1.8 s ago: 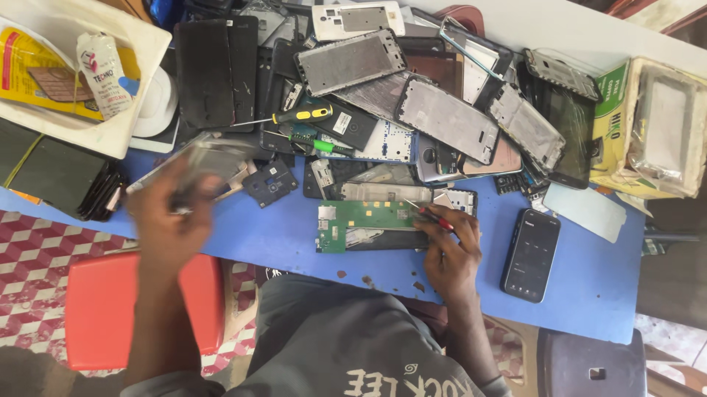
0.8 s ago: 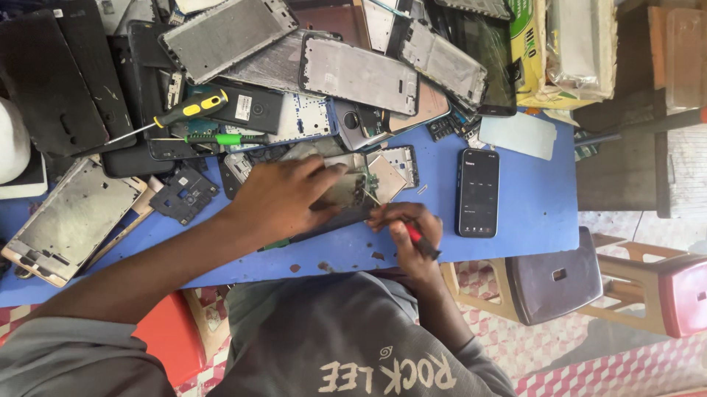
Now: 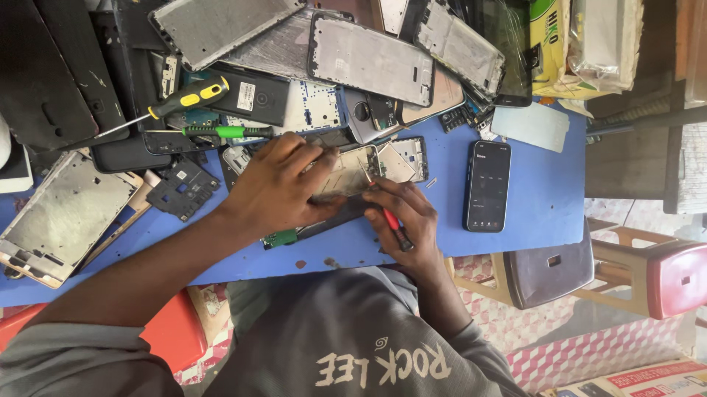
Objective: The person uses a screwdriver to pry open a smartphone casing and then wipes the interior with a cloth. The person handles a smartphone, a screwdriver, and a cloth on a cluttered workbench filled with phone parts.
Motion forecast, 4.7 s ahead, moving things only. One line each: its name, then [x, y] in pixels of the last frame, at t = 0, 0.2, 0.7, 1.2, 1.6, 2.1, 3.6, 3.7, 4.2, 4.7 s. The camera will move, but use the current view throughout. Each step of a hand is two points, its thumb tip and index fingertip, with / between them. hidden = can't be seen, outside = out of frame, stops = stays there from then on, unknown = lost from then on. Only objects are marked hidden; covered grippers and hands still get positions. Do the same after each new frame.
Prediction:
small opened smartphone with black back: [340, 175] [336, 209] [350, 239] [383, 233] [383, 232] [404, 218] [461, 207] [457, 209] [446, 216] [444, 213]
red and black screwdriver: [390, 217] [383, 256] [399, 277] [433, 266] [434, 265] [454, 248] [511, 231] [508, 233] [506, 229] [504, 221]
left hand: [340, 200]/[334, 152] [336, 231]/[324, 191] [352, 266]/[343, 223] [382, 256]/[376, 220] [380, 257]/[373, 223] [403, 242]/[397, 208] [457, 232]/[457, 195] [454, 233]/[453, 197] [440, 239]/[442, 200] [433, 235]/[441, 193]
right hand: [369, 208]/[371, 192] [362, 241]/[365, 226] [382, 254]/[387, 245] [415, 242]/[421, 234] [413, 244]/[419, 238] [433, 230]/[440, 222] [487, 218]/[494, 209] [484, 219]/[491, 210] [488, 215]/[480, 208] [487, 208]/[479, 205]

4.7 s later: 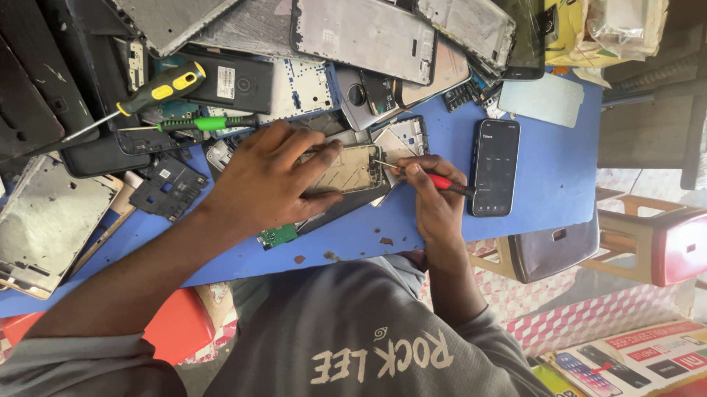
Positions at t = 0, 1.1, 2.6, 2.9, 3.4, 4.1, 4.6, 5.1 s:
small opened smartphone with black back: [342, 171] [327, 144] [320, 143] [314, 146] [310, 156] [318, 173] [321, 162] [326, 162]
red and black screwdriver: [433, 180] [418, 162] [409, 168] [401, 171] [402, 186] [405, 204] [390, 206] [401, 207]
left hand: [334, 199]/[333, 146] [322, 172]/[319, 117] [315, 170]/[310, 118] [311, 172]/[306, 122] [310, 184]/[298, 135] [311, 189]/[319, 161] [315, 182]/[319, 148] [319, 186]/[322, 146]
right hand: [412, 166]/[405, 163] [393, 151]/[391, 143] [384, 155]/[382, 147] [374, 161]/[375, 151] [379, 174]/[374, 166] [382, 191]/[379, 183] [362, 190]/[361, 184] [373, 188]/[375, 182]

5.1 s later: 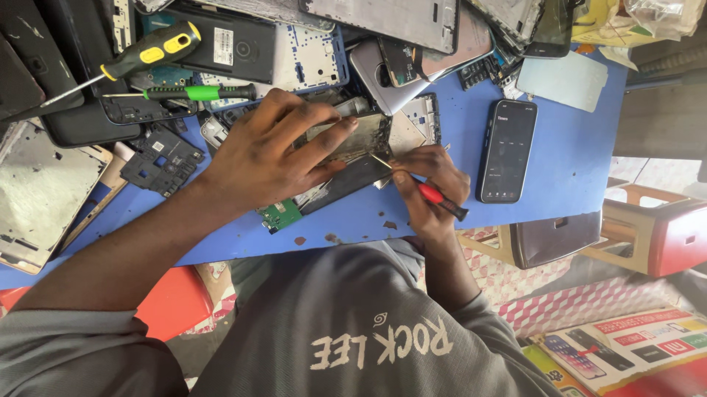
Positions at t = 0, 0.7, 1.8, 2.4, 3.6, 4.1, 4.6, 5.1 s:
small opened smartphone with black back: [349, 140] [357, 168] [347, 205] [350, 227] [402, 231] [394, 217] [407, 212] [395, 229]
red and black screwdriver: [425, 191] [427, 219] [421, 246] [457, 261] [487, 243] [462, 232] [460, 235] [433, 272]
long green circuit board: [285, 212] [285, 212] [285, 212] [285, 212] [257, 195] [234, 167] [228, 152] [228, 152]
black phone back cover: [345, 182] [345, 182] [345, 182] [345, 182] [286, 205] [264, 184] [266, 168] [266, 168]
silver phone midframe: hidden hidden hidden [320, 180] [262, 135] [230, 124] [227, 120] [227, 120]
left hand: [340, 165]/[348, 122] [355, 200]/[358, 143] [339, 232]/[346, 175] [312, 250]/[331, 244] [274, 280]/[314, 219] [255, 253]/[293, 198] [341, 229]/[360, 193] [414, 253]/[432, 185]
right hand: [396, 169]/[399, 163] [393, 206]/[403, 192] [383, 230]/[392, 218] [458, 269]/[433, 237] [441, 241]/[474, 237] [420, 227]/[449, 222] [412, 219]/[443, 224] [382, 270]/[420, 259]

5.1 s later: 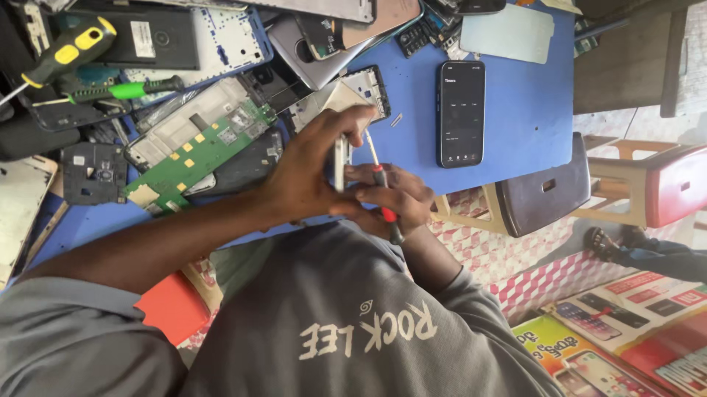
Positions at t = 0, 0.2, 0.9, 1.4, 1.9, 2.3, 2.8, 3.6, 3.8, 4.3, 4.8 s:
small opened smartphone with black back: [341, 163] [338, 150] [321, 112] [328, 106] [328, 108] [328, 100] [326, 98] [329, 89] [328, 90] [326, 84] [326, 71]
red and black screwdriver: [384, 201] [413, 181] [374, 131] [378, 120] [370, 124] [366, 114] [370, 107] [370, 101] [374, 103] [384, 95] [383, 93]
left hand: [368, 190]/[369, 110] [369, 163]/[372, 97] [281, 26]/[364, 64] [301, 23]/[365, 62] [303, 28]/[363, 65] [303, 18]/[363, 60] [301, 15]/[353, 56] [309, 12]/[354, 48] [308, 16]/[352, 49] [302, 12]/[349, 44] [304, 11]/[349, 40]
right hand: [334, 208]/[368, 189] [399, 190]/[388, 161] [357, 118]/[359, 97] [360, 109]/[361, 89] [351, 115]/[353, 89] [344, 110]/[348, 81] [354, 101]/[352, 76] [355, 87]/[359, 64] [359, 87]/[362, 68] [370, 75]/[370, 62] [371, 73]/[370, 62]

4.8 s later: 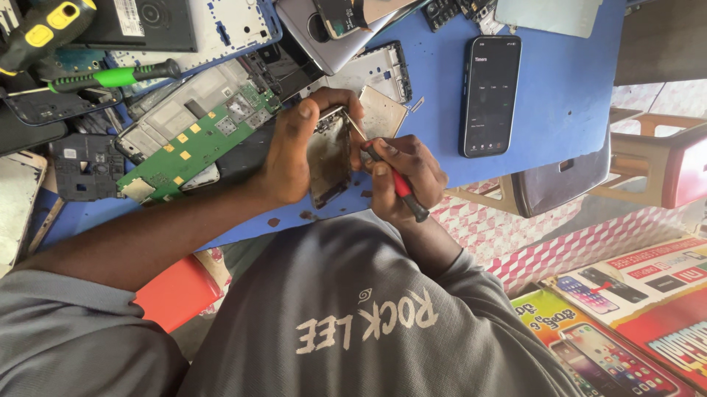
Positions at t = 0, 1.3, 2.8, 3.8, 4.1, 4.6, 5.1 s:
small opened smartphone with black back: [329, 157] [320, 144] [299, 121] [291, 121] [294, 119] [295, 108] [236, 87]
red and black screwdriver: [395, 179] [387, 185] [345, 152] [344, 150] [345, 147] [401, 141] [425, 59]
left hand: [303, 99]/[356, 111] [274, 77]/[337, 91] [255, 60]/[318, 67] [250, 47]/[321, 77] [253, 44]/[322, 74] [322, 70]/[328, 61] [279, 54]/[260, 10]
right hand: [382, 155]/[381, 143] [373, 157]/[371, 146] [332, 146]/[318, 144] [329, 152]/[315, 150] [324, 153]/[315, 155] [366, 115]/[376, 108] [351, 73]/[359, 57]

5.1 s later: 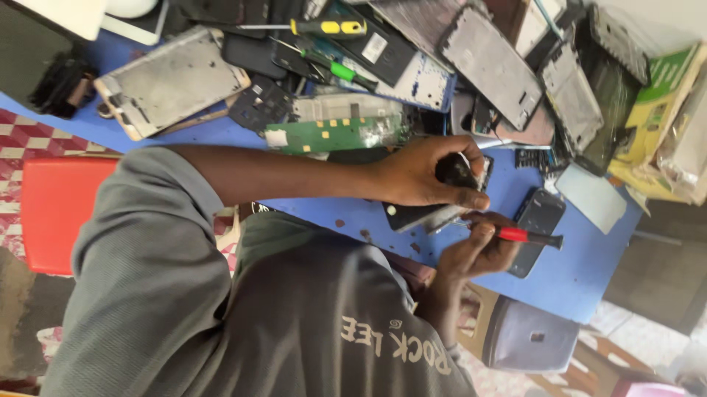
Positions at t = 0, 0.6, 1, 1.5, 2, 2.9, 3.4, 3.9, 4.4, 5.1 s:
small opened smartphone with black back: [431, 198] [418, 137] [415, 129] [435, 146] [451, 149] [457, 205] [463, 203] [456, 200] [453, 197] [451, 197]
red and black screwdriver: [508, 234] [498, 149] [503, 132] [516, 141] [524, 195] stops
left hand: [480, 206]/[472, 174] [431, 153]/[461, 123] [428, 138]/[455, 115] [456, 150]/[485, 129] [495, 126]/[506, 132] [491, 187]/[494, 189] [494, 182]/[495, 185] [487, 182]/[489, 183] [482, 180]/[484, 181] [465, 203]/[483, 177]
right hand: [491, 229]/[490, 218] [481, 147]/[489, 163] [478, 130]/[487, 142] [502, 135]/[508, 135] [566, 139]/[573, 163] [586, 270]/[678, 261] [596, 260]/[679, 272] [598, 264]/[661, 276] [576, 253]/[632, 270] [604, 266]/[649, 289]

